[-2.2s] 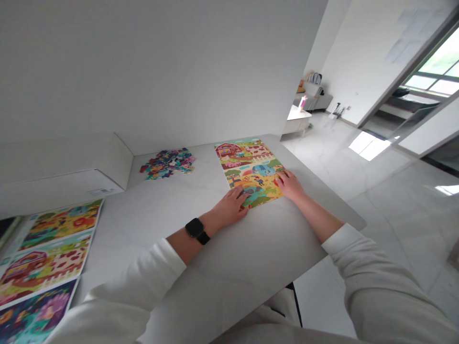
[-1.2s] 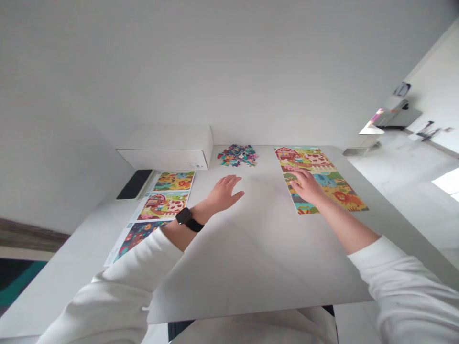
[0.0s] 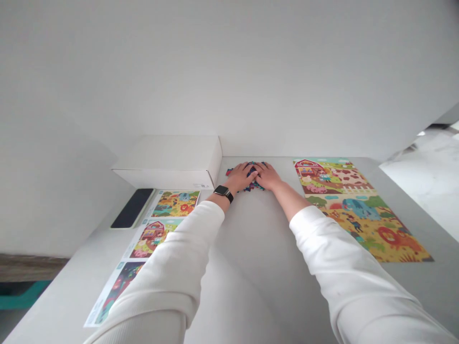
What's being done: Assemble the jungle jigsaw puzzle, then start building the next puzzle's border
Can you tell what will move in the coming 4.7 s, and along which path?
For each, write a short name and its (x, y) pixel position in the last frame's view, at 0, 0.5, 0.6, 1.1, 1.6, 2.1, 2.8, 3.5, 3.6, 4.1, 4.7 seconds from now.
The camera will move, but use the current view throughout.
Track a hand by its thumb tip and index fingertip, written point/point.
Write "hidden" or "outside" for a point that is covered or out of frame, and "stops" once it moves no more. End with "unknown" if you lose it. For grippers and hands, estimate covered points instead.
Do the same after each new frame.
pile of loose jigsaw pieces: (250, 178) (253, 185) (252, 184) (253, 194) (260, 216) (261, 211) (256, 213) stops
left hand: (255, 172)/(252, 165) (251, 182)/(249, 172) (249, 181)/(245, 170) (252, 186)/(252, 175) (259, 223)/(255, 199) (258, 228)/(253, 203) (243, 237)/(241, 209) (239, 222)/(240, 221) (238, 222)/(240, 222) (239, 226)/(241, 225) (247, 232)/(248, 232)
right hand: (253, 174)/(251, 165) (254, 179)/(254, 171) (253, 173)/(253, 167) (248, 180)/(247, 175) (256, 204)/(254, 193) (263, 232)/(262, 204) (272, 224)/(269, 217) (275, 225)/(272, 219) (270, 224)/(270, 216) (269, 218)/(269, 215) (270, 225)/(273, 222)

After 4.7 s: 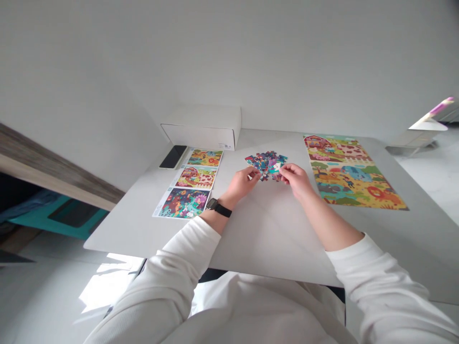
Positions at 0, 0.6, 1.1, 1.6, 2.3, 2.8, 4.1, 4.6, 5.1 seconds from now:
teal, purple and white jigsaw piece: (278, 167) (271, 174) (272, 174) (272, 177) (282, 217) (281, 222) stops
left hand: (260, 175)/(260, 176) (263, 176)/(261, 182) (264, 178)/(261, 184) (266, 181)/(262, 185) (265, 178)/(263, 188) (257, 179)/(257, 169) (268, 163)/(269, 154) (277, 226)/(278, 209) (281, 226)/(279, 212)
right hand: (278, 169)/(280, 171) (271, 174)/(275, 177) (268, 181)/(273, 168) (270, 182)/(269, 176) (283, 225)/(283, 218) (282, 214)/(280, 207) (278, 170)/(276, 166) (279, 171)/(276, 164) (279, 170)/(278, 160)

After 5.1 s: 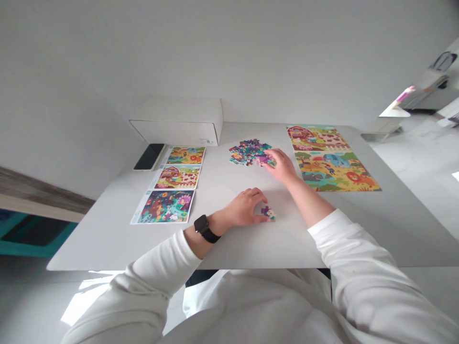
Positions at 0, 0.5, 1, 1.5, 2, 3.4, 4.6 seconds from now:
purple and pink jigsaw piece: (265, 160) (255, 178) (254, 176) (254, 176) (253, 177) (255, 182) (282, 186)
left hand: (269, 218)/(266, 205) (253, 178)/(249, 186) (251, 177)/(246, 184) (250, 177)/(246, 183) (250, 178)/(247, 183) (252, 178)/(247, 185) (267, 225)/(273, 212)
right hand: (264, 163)/(262, 153) (260, 182)/(257, 168) (261, 179)/(258, 173) (262, 179)/(259, 173) (262, 180)/(258, 169) (259, 189)/(251, 173) (285, 193)/(283, 190)

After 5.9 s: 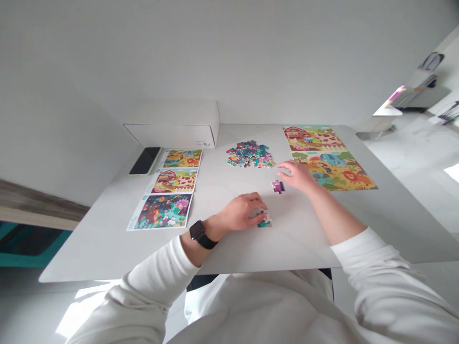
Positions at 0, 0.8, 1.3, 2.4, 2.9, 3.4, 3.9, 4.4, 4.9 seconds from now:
yellow and turquoise jigsaw piece: hidden hidden hidden (273, 163) (278, 165) (275, 160) (286, 177) (281, 186) (292, 210)
left hand: (266, 216)/(268, 213) (262, 211)/(264, 211) (262, 211)/(264, 210) (261, 212)/(264, 208) (261, 211)/(264, 209) (261, 212)/(264, 208) (261, 212)/(264, 206) (262, 216)/(265, 209) (263, 226)/(269, 214)
right hand: (279, 173)/(275, 169) (260, 168)/(261, 161) (257, 172)/(257, 156) (274, 169)/(270, 158) (278, 172)/(276, 165) (273, 164)/(271, 152) (286, 185)/(284, 171) (283, 193)/(279, 181) (295, 218)/(290, 205)

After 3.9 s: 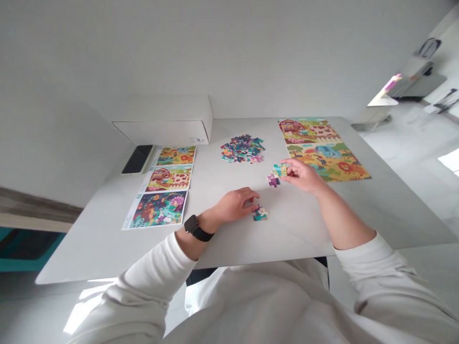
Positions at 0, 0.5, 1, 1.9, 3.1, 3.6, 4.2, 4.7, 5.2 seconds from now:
teal, purple and white jigsaw piece: (260, 214) (260, 214) (260, 213) (249, 213) stops
yellow and turquoise jigsaw piece: (280, 170) (275, 179) (287, 203) (283, 212) stops
left hand: (257, 206)/(259, 201) (258, 210)/(260, 203) (259, 220)/(264, 208) (251, 220)/(252, 211) (249, 203)/(244, 205) (252, 219)/(247, 208) (249, 222)/(249, 209) (251, 220)/(248, 210) (253, 218)/(249, 210)
right hand: (280, 179)/(279, 164) (278, 187)/(274, 175) (291, 211)/(285, 198) (287, 218)/(279, 209) (258, 164)/(257, 158) (254, 156)/(254, 150) (261, 150)/(260, 144) (259, 146)/(262, 138) (251, 142)/(255, 137)

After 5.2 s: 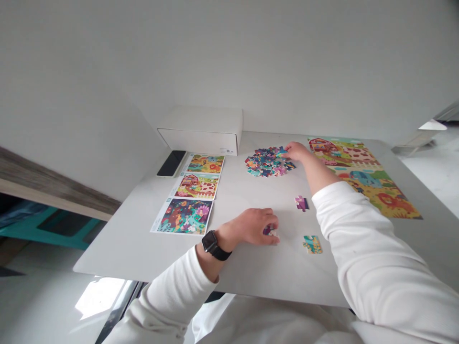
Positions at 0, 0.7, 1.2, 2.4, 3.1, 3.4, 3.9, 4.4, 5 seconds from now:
blue jigsaw piece: (285, 151) (304, 172) (289, 204) (284, 209) (284, 208) (288, 206) (309, 183) (305, 184) (303, 187)
left hand: (278, 242)/(274, 231) (275, 215)/(273, 216) (279, 206)/(276, 208) (277, 206)/(272, 211) (277, 205)/(271, 212) (281, 201)/(276, 209) (283, 207)/(285, 202) (297, 221)/(302, 208) (303, 231)/(304, 216)
right hand: (278, 157)/(283, 152) (304, 173)/(309, 170) (292, 210)/(295, 204) (287, 217)/(282, 200) (295, 212)/(288, 198) (294, 213)/(284, 199) (312, 191)/(309, 178) (305, 192)/(303, 180) (305, 195)/(301, 181)

